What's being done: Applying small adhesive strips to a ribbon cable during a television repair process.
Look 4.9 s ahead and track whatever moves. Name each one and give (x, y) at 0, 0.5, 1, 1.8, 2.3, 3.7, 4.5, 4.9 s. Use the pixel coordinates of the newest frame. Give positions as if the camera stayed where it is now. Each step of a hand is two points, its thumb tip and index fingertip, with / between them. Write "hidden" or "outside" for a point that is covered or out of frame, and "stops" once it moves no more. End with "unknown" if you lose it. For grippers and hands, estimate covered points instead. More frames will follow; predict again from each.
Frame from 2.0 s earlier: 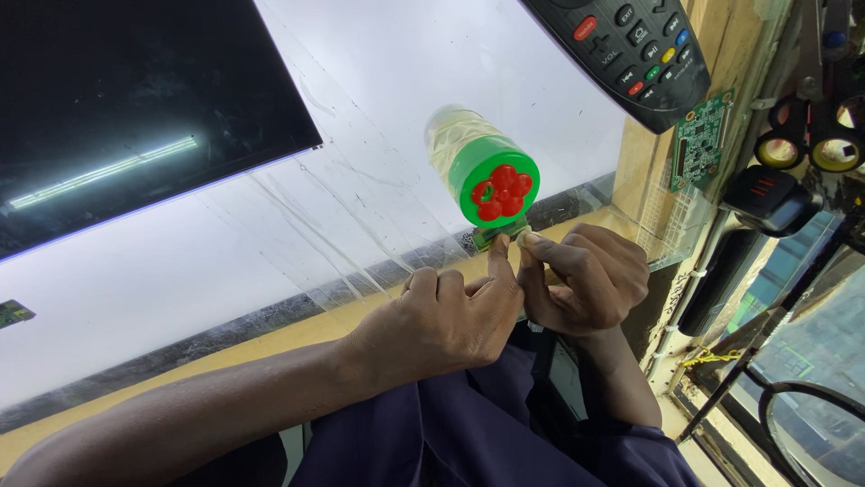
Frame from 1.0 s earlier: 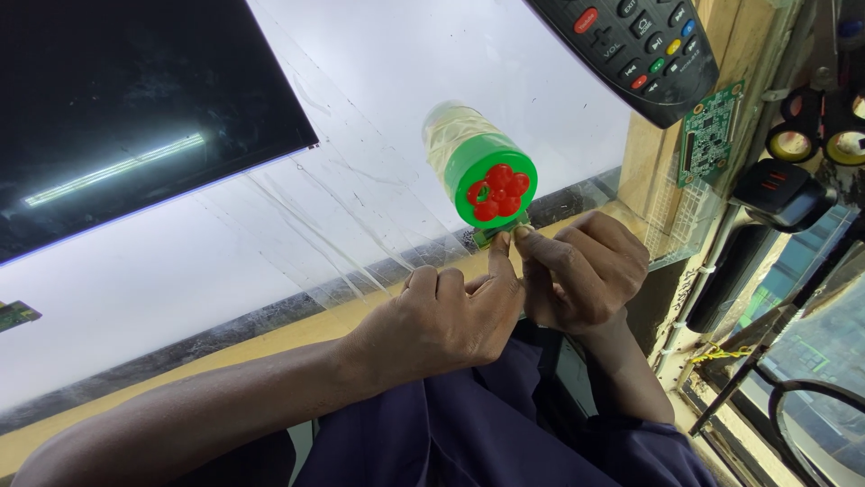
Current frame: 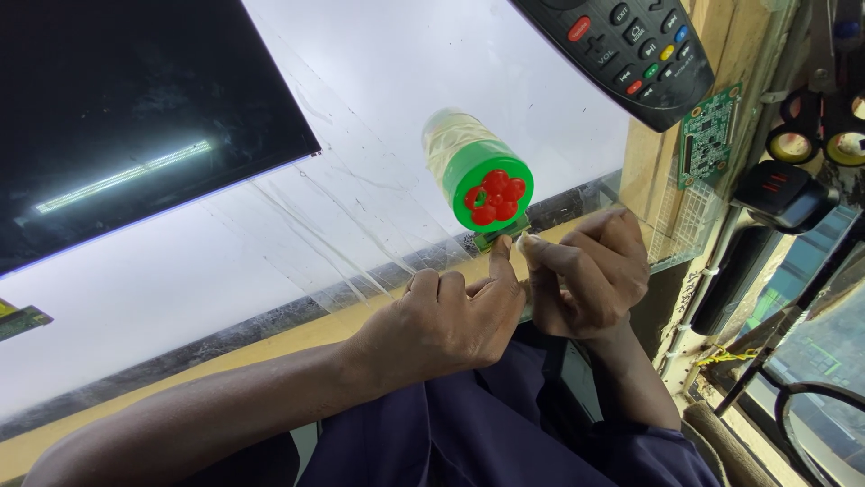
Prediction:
small folded white adhesive strip: (523, 241) (521, 242) (521, 233) (524, 233) (529, 239) (532, 231) (540, 231) (534, 236)
left hand: (491, 270)/(487, 274) (492, 274)/(485, 279) (488, 275)/(484, 280) (489, 278)/(484, 283) (492, 275)/(484, 281) (472, 286)/(484, 295) stops
right hand: (532, 243)/(527, 249) (530, 241)/(528, 250) (529, 237)/(523, 243) (535, 241)/(529, 243) (536, 241)/(531, 245) (535, 231)/(531, 244) (548, 230)/(540, 241) (537, 232)/(532, 248)

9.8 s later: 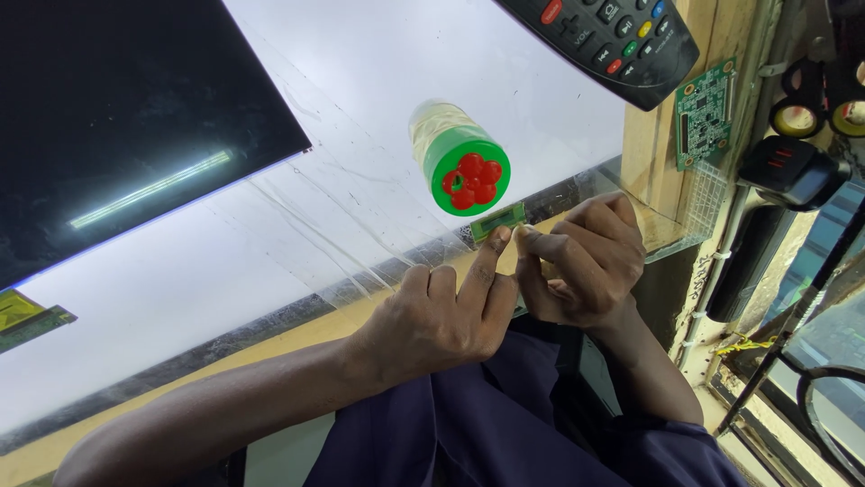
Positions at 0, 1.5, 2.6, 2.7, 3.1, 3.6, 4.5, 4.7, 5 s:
small yellow-green ribbon cable film: (497, 222) (499, 224) (498, 225) (497, 222) (500, 223) hidden hidden hidden (522, 235)
left hand: (477, 269)/(469, 290) (477, 269)/(470, 290) (479, 266)/(469, 288) (480, 264)/(470, 288) (480, 264)/(471, 286) (473, 267)/(467, 291) (527, 278)/(510, 288) (538, 285)/(519, 293) (515, 300)/(498, 306)
right hand: (525, 223)/(523, 243) (526, 222)/(523, 242) (534, 218)/(535, 247) (533, 218)/(532, 245) (533, 217)/(530, 242) (536, 227)/(561, 254) (599, 274)/(595, 277) (601, 290)/(585, 282) (598, 287)/(590, 278)

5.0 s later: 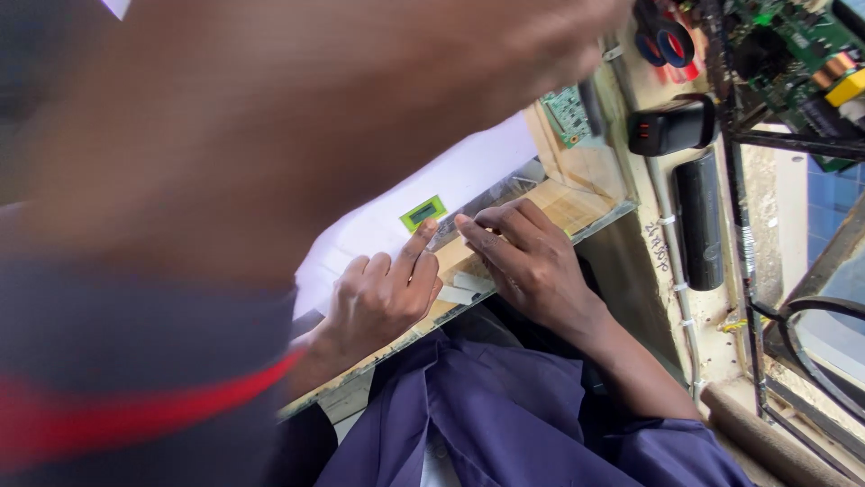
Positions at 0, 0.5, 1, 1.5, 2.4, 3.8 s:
small yellow-green ribbon cable film: (423, 214) (415, 217) (406, 212) (404, 211) (404, 212) (408, 204)
small folded white adhesive strip: hidden (446, 224) (424, 217) (417, 214) (426, 215) (442, 207)
left hand: (420, 262)/(415, 273) (408, 255)/(400, 277) (392, 245)/(393, 271) (390, 242)/(390, 271) (390, 241)/(389, 270) (418, 256)/(401, 270)
right hand: (470, 235)/(462, 229) (447, 229)/(447, 228) (425, 215)/(425, 218) (419, 211)/(418, 218) (424, 209)/(433, 219) (437, 206)/(453, 208)

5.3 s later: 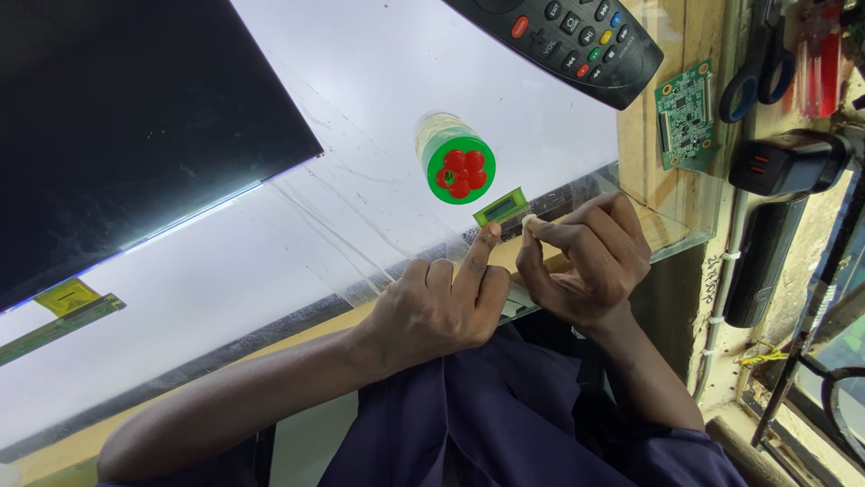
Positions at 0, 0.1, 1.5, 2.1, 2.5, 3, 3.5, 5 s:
small folded white adhesive strip: (528, 219) (522, 214) (527, 208) (531, 219) (504, 227) (506, 227) (500, 227) (497, 227)
left hand: (480, 252)/(466, 285) (481, 253)/(466, 285) (495, 265)/(476, 291) (477, 220)/(527, 192) (477, 223)/(518, 186) (466, 224)/(509, 180) (466, 222)/(509, 180) (478, 217)/(507, 179)
right hand: (520, 215)/(527, 226) (519, 219)/(524, 221) (522, 210)/(530, 214) (536, 218)/(538, 222) (511, 227)/(515, 236) stops

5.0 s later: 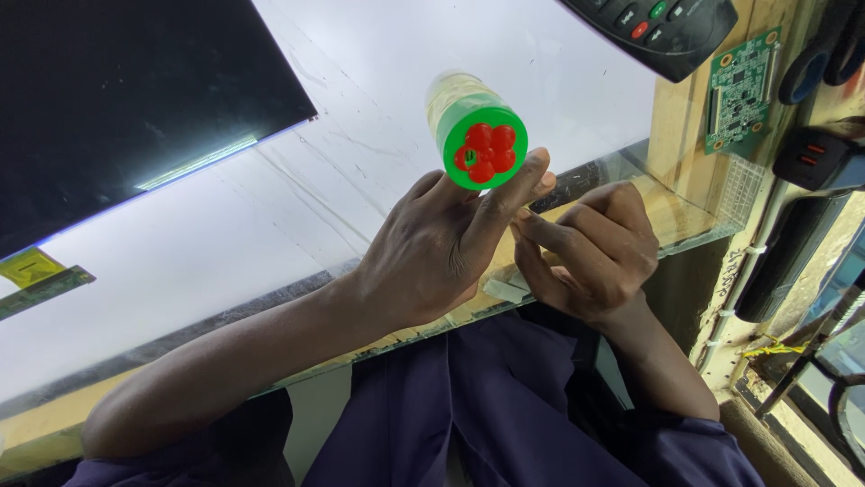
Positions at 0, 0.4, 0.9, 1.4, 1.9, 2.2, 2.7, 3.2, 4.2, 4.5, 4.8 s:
small yellow-green ribbon cable film: hidden hidden hidden hidden (547, 227) (541, 224) (533, 225) (512, 222) (493, 216) stops
small folded white adhesive strip: (516, 216) (522, 219) (518, 234) (567, 226) (596, 240) (605, 242) (611, 238) (507, 321) (552, 252) (551, 249) (545, 246)
left hand: (494, 204)/(535, 164) (492, 203)/(535, 165) (488, 204)/(535, 162) (500, 215)/(546, 180) (534, 248)/(564, 208) (537, 241)/(520, 212) (512, 272)/(532, 252) (481, 266)/(505, 236) (426, 235)/(476, 247) (426, 235)/(472, 240) (429, 235)/(465, 245)
right hand: (528, 219)/(531, 230) (528, 220)/(533, 233) (521, 232)/(528, 242) (577, 229)/(578, 240) (602, 237)/(605, 239) (609, 244)/(613, 243) (605, 240)/(605, 241) (513, 302)/(519, 305) (557, 252)/(561, 253) (545, 257)/(561, 249) (551, 252)/(558, 250)

